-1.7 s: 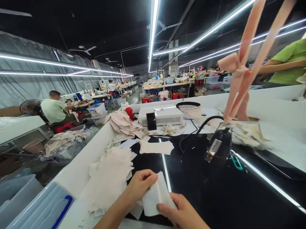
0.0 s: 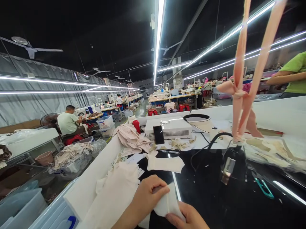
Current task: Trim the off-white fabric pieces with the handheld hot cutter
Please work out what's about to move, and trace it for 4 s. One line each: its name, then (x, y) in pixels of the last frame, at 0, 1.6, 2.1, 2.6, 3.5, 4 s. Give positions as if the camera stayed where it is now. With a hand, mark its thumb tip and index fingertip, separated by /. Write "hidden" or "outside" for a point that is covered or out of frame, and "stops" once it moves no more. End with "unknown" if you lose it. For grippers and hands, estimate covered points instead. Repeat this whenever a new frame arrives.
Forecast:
off-white fabric piece: (167, 204) hidden hidden (173, 210) (177, 218) (175, 215)
black handheld hot cutter: (233, 165) (233, 165) (221, 167) (221, 179) (240, 210) (237, 214)

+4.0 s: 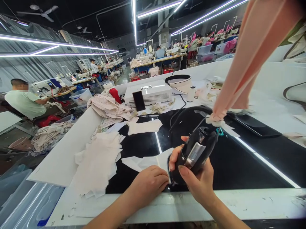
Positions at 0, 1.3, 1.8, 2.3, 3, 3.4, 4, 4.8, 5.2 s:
off-white fabric piece: (151, 163) (151, 160) (151, 160) (151, 161) (151, 162) (151, 162) (151, 162) (151, 164) (139, 168)
black handheld hot cutter: (195, 155) (195, 151) (196, 151) (197, 150) (197, 147) (195, 149) (196, 149) (201, 153) (212, 133)
left hand: (171, 179)/(169, 184) (169, 176)/(169, 176) (168, 176)/(168, 180) (168, 184)/(172, 180) (168, 184)/(171, 180) (169, 185)/(172, 181) (170, 185)/(172, 181) (162, 183)/(166, 180) (168, 178)/(171, 176)
right hand: (175, 160)/(182, 150) (173, 157)/(183, 142) (173, 158)/(183, 141) (174, 158)/(184, 141) (175, 154)/(184, 139) (175, 156)/(183, 139) (174, 155)/(183, 140) (178, 157)/(188, 142) (190, 136)/(200, 127)

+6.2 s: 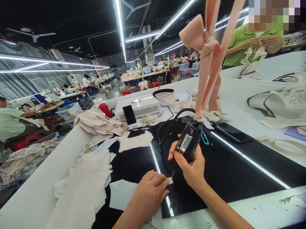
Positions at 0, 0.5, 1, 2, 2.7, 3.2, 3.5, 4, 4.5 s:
black handheld hot cutter: (187, 144) (188, 144) (187, 144) (191, 151) (185, 148) (190, 146) (189, 147) (187, 152) (192, 151)
left hand: (169, 188)/(171, 181) (169, 189)/(171, 182) (169, 188)/(171, 182) (162, 193)/(166, 187) stops
right hand: (171, 149)/(180, 144) (171, 150)/(179, 144) (171, 150)/(178, 147) (173, 157)/(181, 152) (169, 152)/(174, 142) (174, 151)/(180, 143) (173, 151)/(178, 142) (171, 157)/(176, 147) (175, 156)/(181, 145)

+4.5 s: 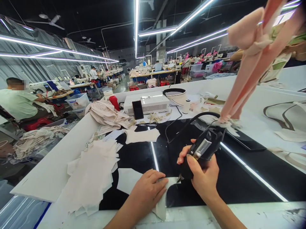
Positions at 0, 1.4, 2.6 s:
off-white fabric piece: (135, 179) (146, 177) (146, 177)
black handheld hot cutter: (203, 150) (207, 168) (192, 153)
left hand: (164, 186)/(169, 181) (177, 226)/(172, 189) outside/(171, 192)
right hand: (184, 152)/(191, 143) (182, 170)/(193, 159) (174, 155)/(182, 146)

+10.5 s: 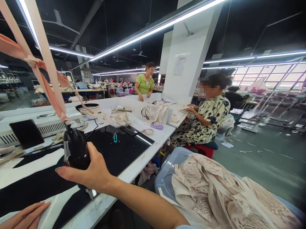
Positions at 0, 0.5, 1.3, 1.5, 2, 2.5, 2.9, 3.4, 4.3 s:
off-white fabric piece: hidden hidden outside outside outside outside (40, 221) (44, 220) (47, 217)
black handheld hot cutter: (77, 153) (78, 151) (86, 151) (84, 151) (83, 152) (84, 152) (83, 151) (81, 149) (77, 151)
right hand: (45, 175)/(75, 159) (56, 165)/(78, 158) (67, 163)/(79, 150) (64, 163)/(78, 151) (63, 164)/(77, 151) (63, 167)/(75, 153) (61, 167)/(76, 152) (61, 164)/(74, 150) (58, 164)/(69, 153)

